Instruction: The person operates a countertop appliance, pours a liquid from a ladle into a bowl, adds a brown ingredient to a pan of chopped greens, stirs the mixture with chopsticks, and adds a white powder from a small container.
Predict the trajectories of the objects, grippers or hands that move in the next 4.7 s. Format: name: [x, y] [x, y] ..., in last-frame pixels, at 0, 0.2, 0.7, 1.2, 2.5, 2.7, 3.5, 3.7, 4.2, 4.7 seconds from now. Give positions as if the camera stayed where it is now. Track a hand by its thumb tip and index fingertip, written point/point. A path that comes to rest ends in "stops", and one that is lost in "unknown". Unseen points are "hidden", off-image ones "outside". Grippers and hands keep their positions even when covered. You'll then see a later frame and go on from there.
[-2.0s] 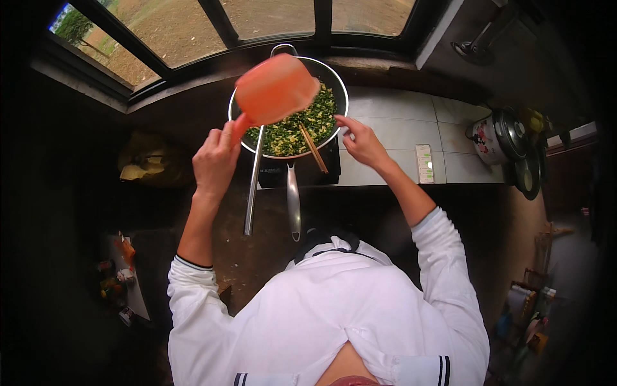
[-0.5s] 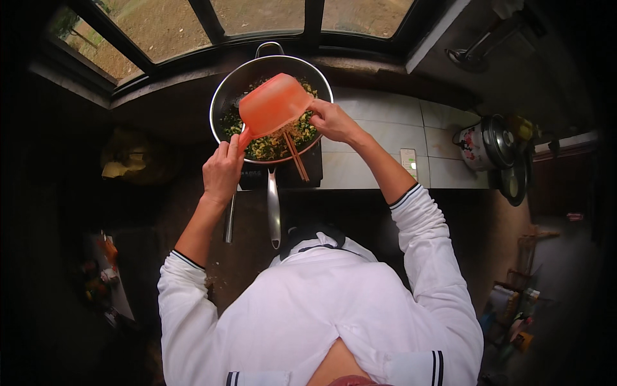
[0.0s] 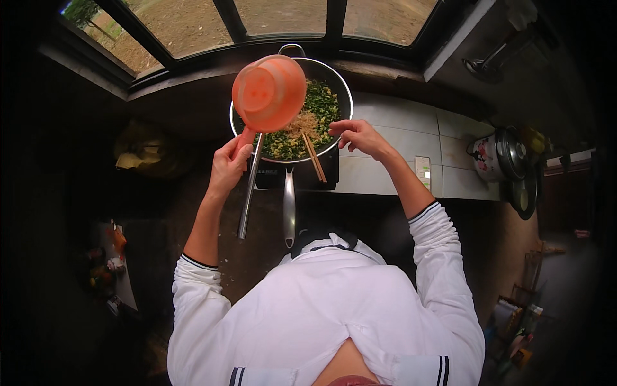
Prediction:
orange plastic scoop with handle: [269, 94] [272, 87] [275, 83] [275, 87] [270, 80] [370, 140] [511, 229] [531, 219] [523, 177] [524, 182]
left hand: [251, 145]/[249, 138] [252, 147]/[246, 128] [248, 143]/[242, 124] [248, 145]/[241, 127] [246, 154]/[243, 138] [327, 194]/[327, 181] [478, 231]/[476, 230] [481, 226]/[481, 222] [335, 255]/[332, 251] [343, 260]/[341, 257]
right hand: [344, 136]/[331, 126] [335, 131]/[322, 123] [335, 128]/[320, 116] [335, 126]/[320, 114] [356, 182]/[347, 171] [389, 218]/[383, 216] [477, 237]/[471, 234] [505, 225]/[497, 226] [513, 182]/[513, 183] [513, 199]/[512, 200]

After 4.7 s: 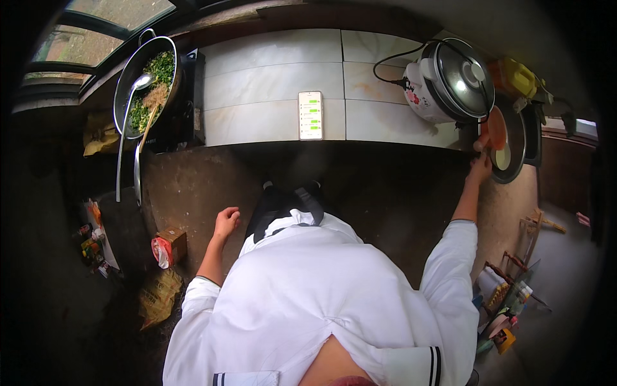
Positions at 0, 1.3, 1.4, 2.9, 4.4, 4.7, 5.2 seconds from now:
left hand: [238, 212]/[239, 209] [202, 203]/[204, 203] [200, 203]/[201, 204] [309, 162]/[307, 156] [120, 181]/[109, 176] [133, 167]/[125, 160] [114, 161]/[108, 151]
right hand: [482, 151]/[482, 152] [330, 191]/[331, 187] [326, 191]/[327, 188] [372, 236]/[375, 232] [256, 164]/[255, 159] [162, 142]/[142, 132] [162, 141]/[147, 130]

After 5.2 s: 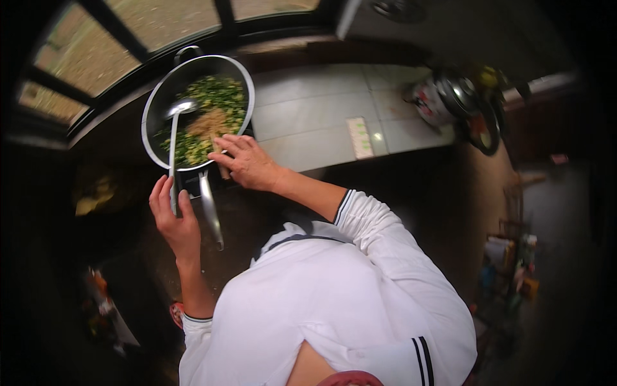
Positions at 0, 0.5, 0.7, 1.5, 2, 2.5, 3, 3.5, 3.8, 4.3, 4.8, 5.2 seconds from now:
left hand: [182, 192]/[172, 177] [343, 197]/[343, 188] [353, 193]/[352, 186] [356, 179]/[354, 176] [356, 179]/[355, 177] stops
right hand: [234, 170]/[216, 155] [381, 217]/[385, 211] [384, 239]/[388, 235] [390, 236]/[393, 231] [390, 234]/[392, 229] [389, 233]/[391, 227] [389, 233]/[391, 228] [388, 234]/[390, 228] stops

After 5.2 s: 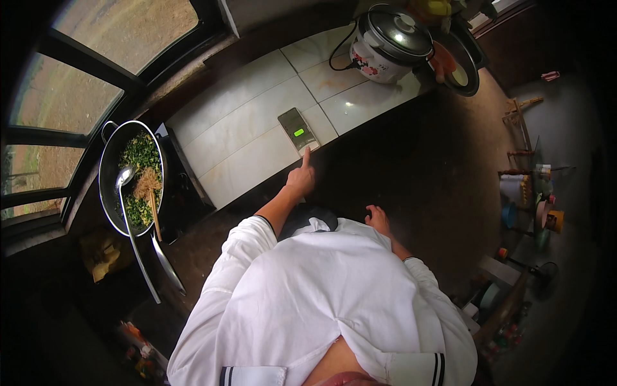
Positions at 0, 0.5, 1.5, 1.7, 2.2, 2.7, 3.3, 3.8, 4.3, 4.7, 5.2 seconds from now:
long-handled steel ladle: [129, 232] [129, 232] [129, 232] [129, 232] [129, 232] [129, 232] [136, 231] [120, 243] [119, 249] [119, 242] [117, 242]
pair of wooden chopsticks: [155, 214] [155, 214] [155, 214] [155, 214] [155, 214] [155, 214] [151, 208] [137, 168] [139, 178] [143, 130] [146, 149]
left hand: [310, 178]/[309, 176] [310, 179]/[309, 176] [309, 179]/[308, 176] [310, 179]/[308, 175] [300, 197]/[297, 188] [134, 285]/[120, 279] [156, 263]/[154, 258] [141, 274]/[146, 265] [141, 277]/[145, 268] [139, 270]/[141, 260] [137, 271]/[140, 261]
right hand: [367, 217]/[368, 207] [367, 217]/[368, 208] [364, 219]/[365, 211] [363, 217]/[365, 210] [346, 195]/[346, 190] [243, 206]/[237, 197] [164, 218]/[154, 213] [138, 168]/[137, 166] [139, 181]/[140, 179] [141, 132]/[143, 130] [145, 149]/[146, 148]

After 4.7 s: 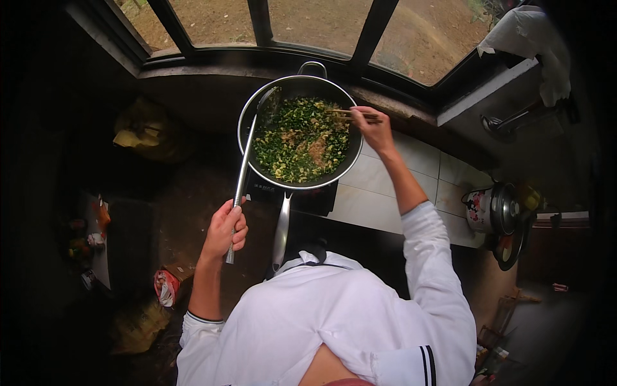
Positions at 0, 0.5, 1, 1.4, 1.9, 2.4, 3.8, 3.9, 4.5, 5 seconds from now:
pair of wooden chopsticks: [357, 115] [349, 132] [334, 161] [337, 123] [364, 126] [349, 111] [307, 156] [324, 138] [301, 160] [323, 133]
right hand: [354, 114]/[352, 113] [348, 131]/[344, 129] [334, 158]/[331, 156] [333, 122]/[330, 120] [363, 123]/[360, 119] [348, 107]/[345, 106] [306, 155]/[303, 153] [323, 136]/[320, 132] [307, 158]/[303, 154] [321, 132]/[317, 132]

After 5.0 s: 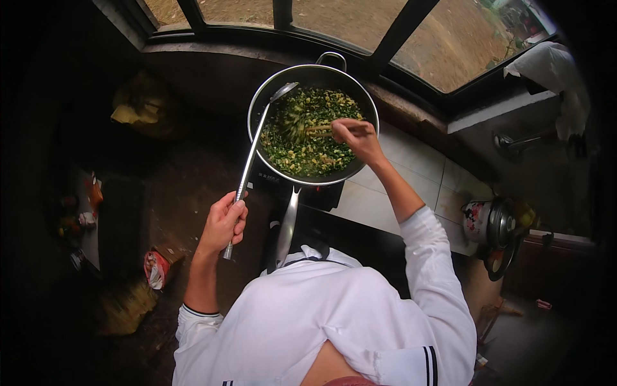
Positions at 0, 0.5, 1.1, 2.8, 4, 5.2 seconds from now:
long-handled steel ladle: [250, 159] [247, 161] [246, 156] [251, 143] [240, 154] [259, 164]
pair of wooden chopsticks: [338, 128] [384, 125] [339, 123] [337, 158] [334, 137] [359, 135]
left hand: [243, 202]/[249, 197] [239, 204]/[245, 198] [236, 201]/[242, 194] [226, 187]/[233, 179] [226, 198]/[233, 191] [236, 203]/[244, 198]
right hand: [337, 127]/[332, 126] [383, 122]/[379, 118] [337, 119]/[335, 117] [337, 152]/[335, 151] [336, 131]/[333, 129] [360, 128]/[356, 126]

